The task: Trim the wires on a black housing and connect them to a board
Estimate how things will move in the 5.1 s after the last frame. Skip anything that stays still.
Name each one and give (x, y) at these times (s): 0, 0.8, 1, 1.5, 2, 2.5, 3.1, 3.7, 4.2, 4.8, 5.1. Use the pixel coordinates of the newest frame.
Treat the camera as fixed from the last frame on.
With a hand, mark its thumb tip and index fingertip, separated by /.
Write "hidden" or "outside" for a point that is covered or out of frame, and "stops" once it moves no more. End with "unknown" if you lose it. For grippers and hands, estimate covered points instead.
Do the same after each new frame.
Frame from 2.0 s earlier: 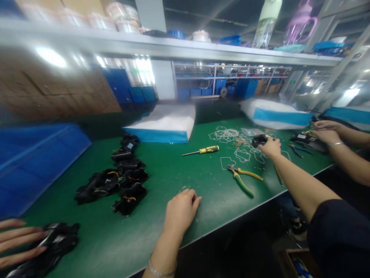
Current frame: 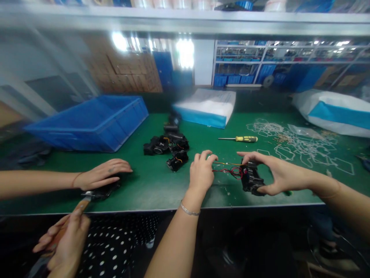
green and yellow pliers: (279, 172) (279, 172) (279, 172) (276, 170) (277, 182) (256, 194) (254, 197) (258, 196) (252, 191) (255, 190) (256, 190)
left hand: (208, 166)/(217, 161) (233, 175)/(228, 171) (236, 174)/(229, 174) (243, 177)/(236, 178) (238, 177)/(238, 179) (238, 177)/(236, 178) (235, 176)/(234, 178) (233, 169)/(232, 171) (233, 170)/(233, 173) stops
right hand: (262, 189)/(245, 164) (266, 181)/(252, 169) (268, 180)/(249, 167) (273, 176)/(281, 165) (280, 186)/(270, 182) (258, 196)/(250, 198) (257, 192)/(246, 195) (259, 203)/(249, 197) (250, 195)/(242, 191) stops

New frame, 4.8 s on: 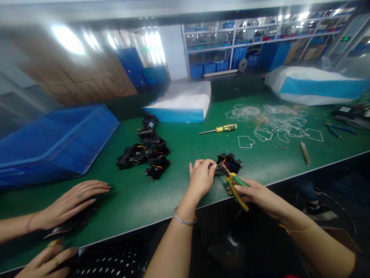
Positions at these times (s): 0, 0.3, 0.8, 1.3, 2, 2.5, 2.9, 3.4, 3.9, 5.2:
black plastic housing: (230, 163) (230, 163) (230, 163) (230, 163) (230, 163) (230, 163) (225, 164) (269, 148) (246, 152) (192, 150)
green and yellow pliers: (234, 183) (236, 183) (239, 180) (239, 179) (240, 178) (258, 150) (258, 160) stops
white-framed circuit board with wires: hidden (192, 173) (192, 172) (192, 173) (194, 172) (194, 172) (192, 171) (196, 171) hidden (194, 189)
left hand: (215, 166)/(216, 168) (216, 168)/(218, 168) (217, 168)/(219, 166) (216, 166)/(220, 165) (216, 166)/(222, 166) (219, 173)/(220, 163) (212, 177)/(218, 162) (204, 174)/(200, 168) (215, 174)/(206, 163) (192, 148)/(188, 137)
right hand: (234, 185)/(227, 184) (234, 186)/(228, 184) (233, 184)/(236, 190) (233, 183)/(233, 184) (236, 181)/(238, 188) (253, 156)/(259, 143) (225, 164)/(223, 152) (271, 143)/(272, 146) (246, 146)/(244, 148) (202, 155)/(202, 164)

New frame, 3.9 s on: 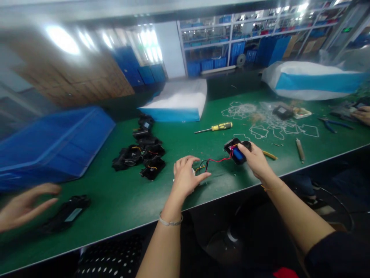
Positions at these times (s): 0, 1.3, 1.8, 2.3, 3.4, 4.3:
black plastic housing: (238, 151) (186, 149) (185, 152) (179, 154) hidden (172, 155)
white-framed circuit board with wires: hidden (185, 189) (185, 189) (185, 189) (186, 187) (199, 191)
left hand: (209, 173)/(200, 162) (184, 149)/(181, 137) (183, 150)/(184, 142) (118, 191)/(125, 185) unknown
right hand: (239, 144)/(239, 147) (194, 155)/(195, 164) (192, 156)/(191, 156) (194, 157)/(192, 155) (189, 166)/(193, 177) (185, 170)/(185, 177)

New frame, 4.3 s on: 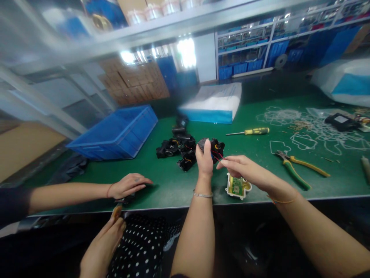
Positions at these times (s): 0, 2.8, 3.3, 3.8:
white-framed circuit board with wires: (238, 186) (257, 213) (254, 155) (258, 159)
right hand: (223, 165)/(221, 172) (258, 135)/(256, 155) (254, 139)/(251, 150) (260, 158)/(262, 151)

